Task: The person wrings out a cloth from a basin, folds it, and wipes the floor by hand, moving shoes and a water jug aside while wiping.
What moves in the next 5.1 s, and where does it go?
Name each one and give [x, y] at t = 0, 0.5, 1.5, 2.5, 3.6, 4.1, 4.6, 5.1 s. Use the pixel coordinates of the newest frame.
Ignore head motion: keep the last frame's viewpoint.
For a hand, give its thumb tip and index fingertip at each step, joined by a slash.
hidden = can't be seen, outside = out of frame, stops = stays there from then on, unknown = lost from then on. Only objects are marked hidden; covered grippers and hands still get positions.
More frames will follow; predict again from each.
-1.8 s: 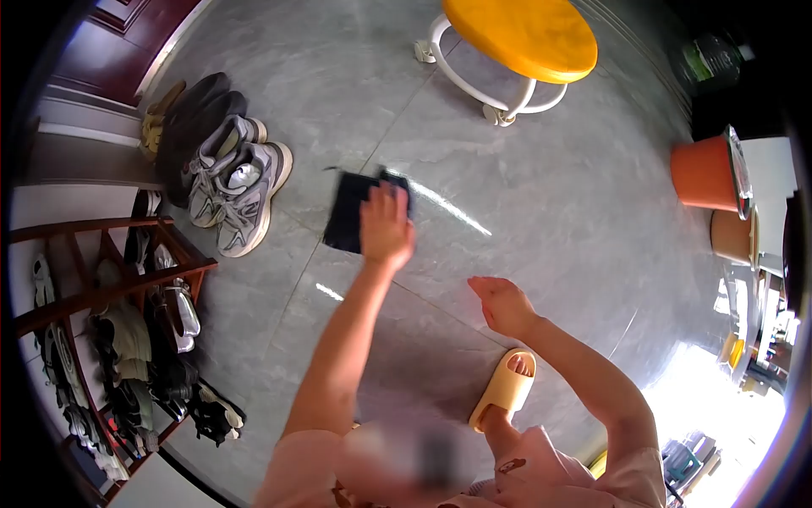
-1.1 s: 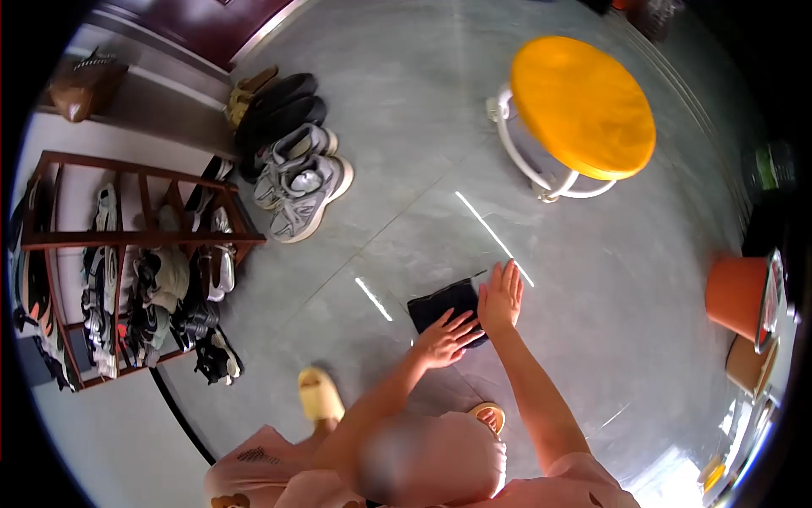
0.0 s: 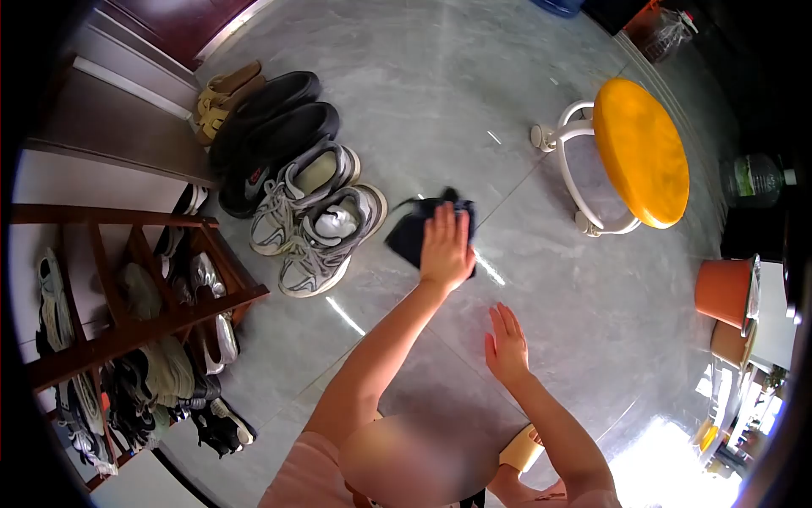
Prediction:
dark cleaning cloth: [429, 231] [454, 176] [527, 322] [470, 248] [469, 267] [541, 279] [557, 229] [525, 201]
yellow rolling stool: [636, 155] [636, 155] [636, 155] [615, 421] [509, 473] stops
left hand: [470, 246]/[461, 211] [480, 190]/[471, 161] [523, 347]/[544, 326] [474, 271]/[484, 234] [476, 301]/[498, 267] [553, 318]/[566, 286] [575, 259]/[577, 227] [542, 232]/[539, 196]
right hand: [488, 338]/[491, 310] [508, 334]/[522, 306] [614, 284]/[620, 262] [635, 302]/[639, 283] [585, 310]/[581, 297] [615, 286]/[607, 276] [616, 314]/[609, 305] [613, 297]/[606, 288]

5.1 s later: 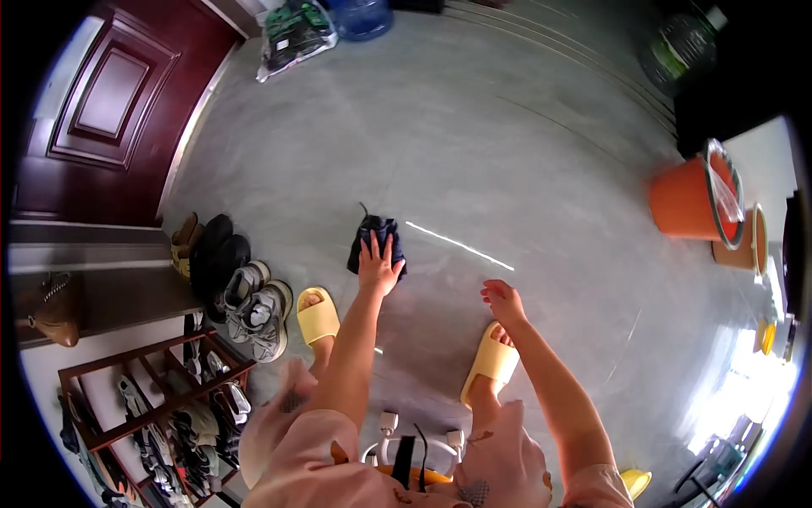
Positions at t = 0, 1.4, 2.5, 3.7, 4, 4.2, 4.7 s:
dark cleaning cloth: [376, 245] [351, 211] [261, 228] [307, 140] [309, 131] [346, 134] [256, 175]
left hand: [403, 261]/[388, 233] [367, 230]/[366, 204] [275, 224]/[259, 217] [321, 146]/[316, 132] [332, 127]/[321, 119] [368, 139]/[359, 126] [266, 164]/[248, 172]
right hand: [489, 292]/[483, 285] [413, 263]/[421, 233] [327, 232]/[325, 206] [377, 143]/[368, 129] [379, 145]/[368, 130] [373, 137]/[368, 128] [350, 136]/[339, 122]

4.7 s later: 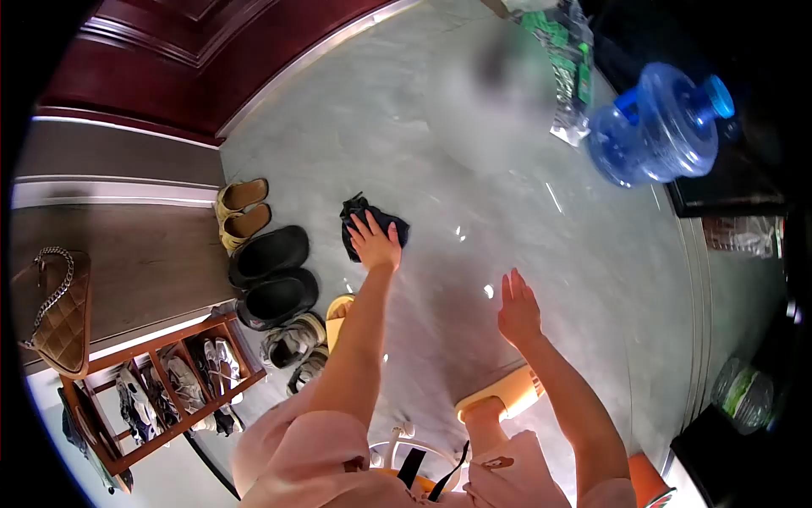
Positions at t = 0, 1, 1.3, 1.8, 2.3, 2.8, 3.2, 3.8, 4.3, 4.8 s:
dark cleaning cloth: [372, 227] [348, 215] [315, 201] [302, 202] [366, 141] [282, 148] [243, 152] [297, 88] [401, 49] [407, 22]
left hand: [391, 224]/[364, 210] [368, 233]/[361, 208] [334, 193]/[311, 188] [319, 199]/[296, 193] [390, 155]/[383, 134] [299, 141]/[282, 138] [255, 145]/[241, 143] [312, 77]/[293, 80] [417, 61]/[417, 44] [428, 30]/[419, 17]
right hand: [503, 311]/[507, 277] [440, 252]/[451, 223] [399, 213]/[405, 184] [418, 139]/[413, 113] [421, 137]/[412, 114] [368, 132]/[358, 113] [333, 129]/[335, 106] [340, 118]/[336, 105] [432, 92]/[425, 76] [441, 73]/[436, 52]

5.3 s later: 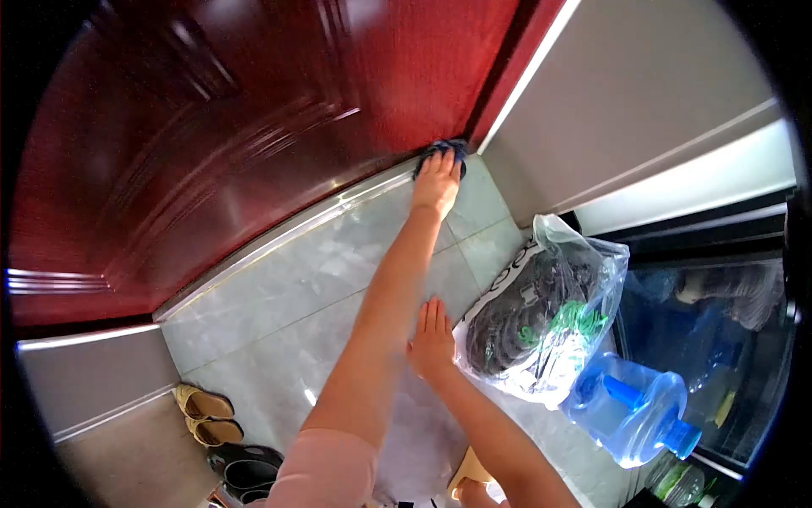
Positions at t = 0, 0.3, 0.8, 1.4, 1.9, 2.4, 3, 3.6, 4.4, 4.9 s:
dark cleaning cloth: [441, 159] [389, 177] [182, 306] [177, 330] [257, 356] [337, 392] [294, 351] [349, 298] [367, 336] [337, 376]
clear plastic bag of dark shoes: [542, 315] [542, 315] [542, 315] [542, 315] [542, 315] [542, 315] [542, 315] [542, 315] [537, 315] [512, 325]
left hand: [451, 176]/[456, 159] [393, 203]/[402, 180] [191, 319]/[181, 296] [192, 333]/[180, 318] [274, 384]/[272, 363] [363, 423]/[365, 402] [327, 372]/[314, 346] [371, 330]/[367, 302] [380, 363]/[382, 338] [351, 403]/[353, 384]
right hand: [405, 340]/[429, 303] [404, 341]/[429, 305] [298, 370]/[313, 337] [293, 377]/[308, 342] [306, 374]/[306, 343] [337, 378]/[330, 357] [414, 436]/[407, 420] [497, 421]/[514, 402] [564, 334]/[604, 329] [567, 363]/[559, 358]

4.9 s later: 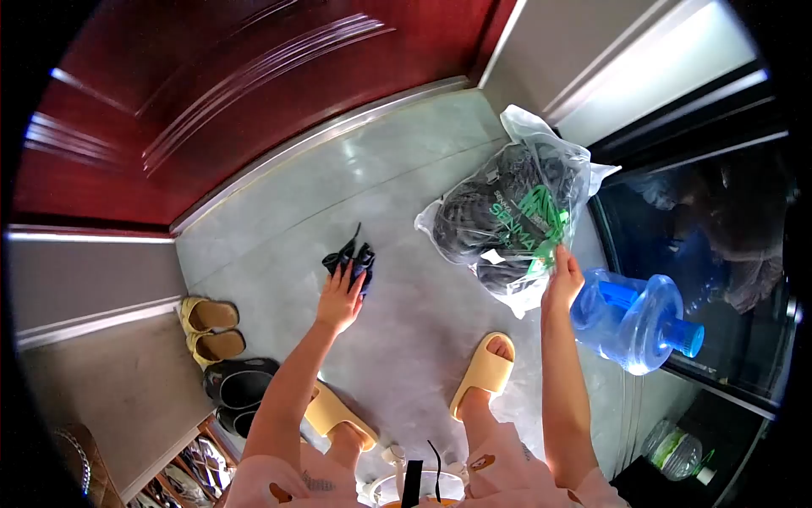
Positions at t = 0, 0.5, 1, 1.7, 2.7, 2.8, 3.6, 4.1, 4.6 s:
dark cleaning cloth: [349, 265] [329, 321] [387, 285] [411, 256] [445, 111] [459, 107] [562, 209] [508, 178] [502, 220]
clear plastic bag of dark shoes: [510, 213] [271, 220] [252, 246] stops
left hand: [360, 296]/[364, 272] [346, 352]/[343, 329] [383, 321]/[381, 296] [431, 283]/[422, 256] [460, 130]/[458, 106] [472, 127]/[474, 104] [557, 235]/[573, 221] [508, 206]/[521, 183] [488, 249]/[507, 235]
right hand: [562, 246]/[555, 245] [304, 224]/[302, 220] [325, 290]/[334, 256] [496, 309]/[501, 273] [498, 265]/[519, 241] [497, 265]/[519, 240] [511, 282]/[519, 259] [569, 307]/[591, 301] [624, 280]/[625, 281]

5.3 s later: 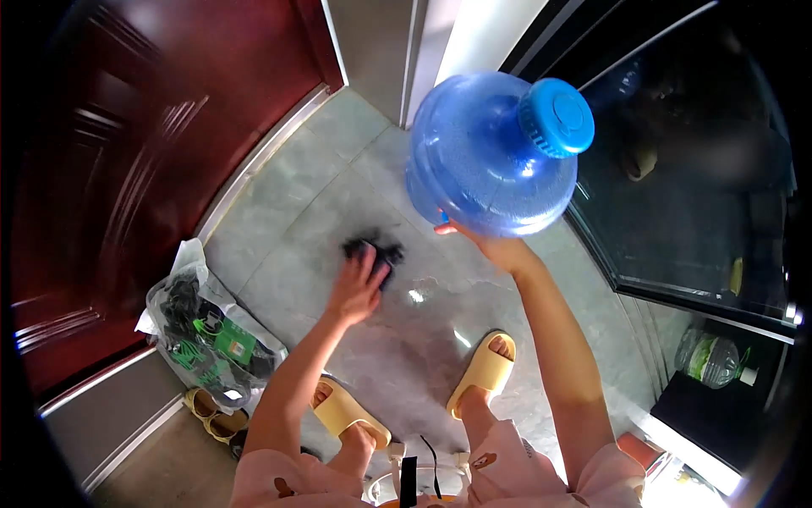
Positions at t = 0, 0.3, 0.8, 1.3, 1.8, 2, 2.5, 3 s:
dark cleaning cloth: [372, 258] [340, 251] [350, 262] [497, 281] [515, 203] [557, 239] [472, 230] [433, 242]
large blue water jug: [491, 155] [471, 141] [467, 135] stops
left hand: [377, 293]/[386, 265] [365, 279]/[356, 250] [368, 291]/[363, 264] [494, 313]/[509, 289] [522, 233]/[528, 204] [554, 270]/[567, 248] [471, 259]/[487, 231] [429, 277]/[446, 248]
right hand: [450, 223]/[444, 203] [439, 202]/[432, 193] [467, 257]/[480, 220] [529, 327]/[545, 305] [535, 327]/[542, 305] [541, 323]/[547, 304] [526, 339]/[529, 321] [502, 352]/[500, 340]

